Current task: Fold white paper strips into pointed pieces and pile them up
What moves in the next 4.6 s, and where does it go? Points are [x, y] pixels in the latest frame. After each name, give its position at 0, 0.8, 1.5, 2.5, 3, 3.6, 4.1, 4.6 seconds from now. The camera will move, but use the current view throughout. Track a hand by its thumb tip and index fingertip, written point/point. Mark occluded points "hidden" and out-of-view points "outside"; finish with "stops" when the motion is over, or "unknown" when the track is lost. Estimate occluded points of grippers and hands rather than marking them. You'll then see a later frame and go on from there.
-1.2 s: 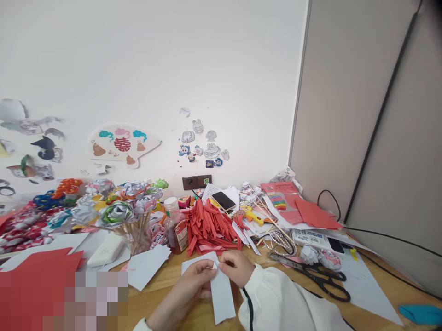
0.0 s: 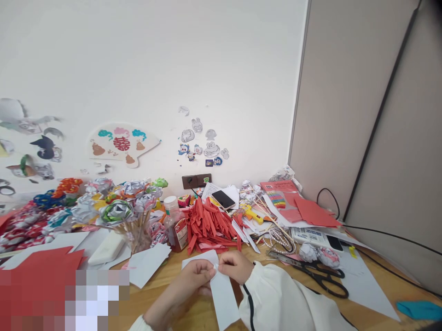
white paper strip folded to points: [223, 296] [223, 300] [222, 298] [222, 274] [215, 253] [211, 267] [213, 272] [212, 271]
left hand: [217, 270]/[216, 278] [219, 273]/[214, 281] [218, 266]/[214, 280] [214, 257]/[207, 267] [206, 257]/[200, 259] [214, 260]/[215, 261] [219, 262]/[216, 270] [218, 261]/[215, 265]
right hand: [220, 268]/[223, 274] [220, 272]/[224, 277] [218, 269]/[223, 274] [220, 255]/[221, 264] [225, 246]/[224, 244] [223, 248]/[217, 249] [217, 262]/[224, 261] [219, 257]/[219, 259]

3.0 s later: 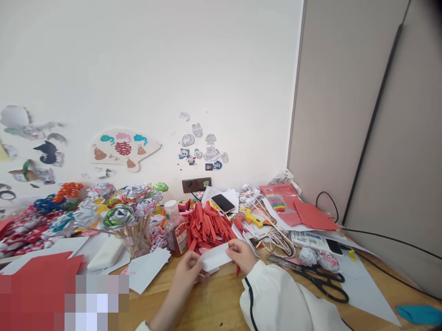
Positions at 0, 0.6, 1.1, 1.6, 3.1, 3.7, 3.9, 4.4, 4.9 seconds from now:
white paper strip folded to points: [215, 257] [211, 271] [213, 277] [212, 276] [215, 291] [218, 300] [220, 301] [219, 298] [216, 300]
left hand: [206, 261]/[200, 263] [214, 264]/[215, 265] [219, 266]/[216, 274] [218, 265]/[215, 269] [217, 264]/[218, 272] [219, 271]/[216, 284] [219, 270]/[218, 281] [219, 274]/[219, 282] [219, 276]/[216, 285]
right hand: [224, 250]/[224, 248] [223, 252]/[217, 253] [217, 266]/[224, 265] [219, 261]/[219, 263] [224, 270]/[227, 275] [226, 272]/[228, 277] [224, 274]/[224, 280] [218, 274]/[222, 279] [218, 276]/[224, 281]

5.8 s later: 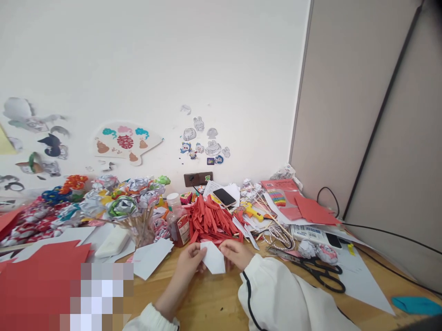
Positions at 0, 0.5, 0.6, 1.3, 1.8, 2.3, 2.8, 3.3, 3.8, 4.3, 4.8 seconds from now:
white paper strip folded to points: [213, 257] [216, 250] [215, 250] [216, 252] [217, 252] [216, 252] [217, 254] [219, 257] [219, 260] [220, 259] [222, 263]
left hand: [210, 248]/[207, 252] [210, 246]/[208, 247] [209, 247]/[207, 248] [208, 246]/[210, 249] [210, 247]/[211, 245] [208, 245]/[209, 250] [214, 252]/[212, 252] [216, 254]/[215, 255] [217, 254]/[215, 260] [215, 253]/[213, 259] [218, 262]/[214, 267]
right hand: [221, 249]/[220, 254] [224, 245]/[224, 244] [224, 246]/[223, 244] [225, 246]/[221, 244] [226, 246]/[221, 243] [225, 245]/[221, 245] [224, 250]/[220, 249] [223, 254]/[222, 253] [221, 255]/[219, 256] [225, 252]/[219, 251] [225, 250]/[220, 249]

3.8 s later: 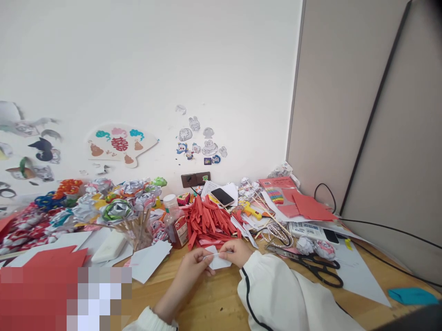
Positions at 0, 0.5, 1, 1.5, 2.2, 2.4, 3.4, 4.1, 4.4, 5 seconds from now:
white paper strip folded to points: [218, 260] [218, 259] [221, 263] [214, 248] [212, 246] [211, 245] [210, 245] [209, 253] [212, 252] [214, 251]
left hand: [216, 255]/[214, 260] [213, 254]/[212, 260] [217, 262]/[213, 268] [216, 258]/[212, 263] [217, 257]/[214, 263] [216, 256]/[214, 261] [218, 253]/[214, 261] [206, 248]/[204, 247] [207, 249]/[203, 253] [208, 249]/[207, 249]

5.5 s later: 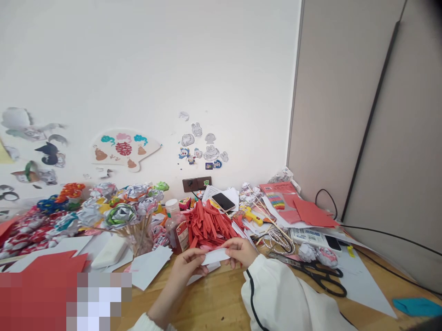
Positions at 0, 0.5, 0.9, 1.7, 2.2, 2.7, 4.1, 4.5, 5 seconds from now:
white paper strip folded to points: [215, 257] [216, 260] [215, 263] [219, 265] [219, 262] [218, 262] [220, 264] [219, 261] [217, 251]
left hand: [207, 257]/[208, 254] [211, 258]/[208, 260] [215, 261]/[212, 263] [216, 262]/[215, 268] [212, 258]/[210, 267] [215, 261]/[214, 261] [218, 266]/[213, 277] [214, 262]/[215, 261] [208, 256]/[211, 250]
right hand: [224, 251]/[221, 249] [225, 254]/[221, 254] [220, 261]/[219, 262] [221, 260]/[221, 268] [224, 257]/[222, 261] [220, 259]/[218, 258] [225, 264]/[232, 263] [227, 255]/[231, 260] [230, 248]/[235, 250]

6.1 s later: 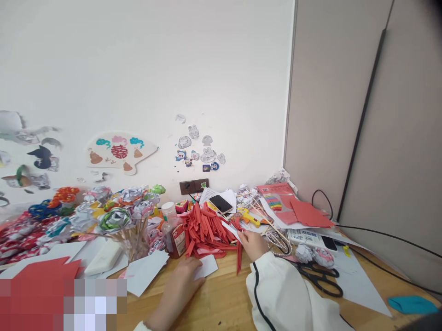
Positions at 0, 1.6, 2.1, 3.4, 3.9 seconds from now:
white paper strip: [206, 267] [206, 265] [209, 267] [216, 269] [214, 261]
left hand: [203, 276]/[204, 262] [205, 258]/[205, 265] [215, 274]/[214, 268] [219, 276]/[217, 279] [216, 271]/[213, 273]
right hand: [241, 231]/[242, 239] [222, 256]/[217, 250] [219, 262]/[219, 259] [222, 254]/[223, 247] [225, 244]/[227, 240]

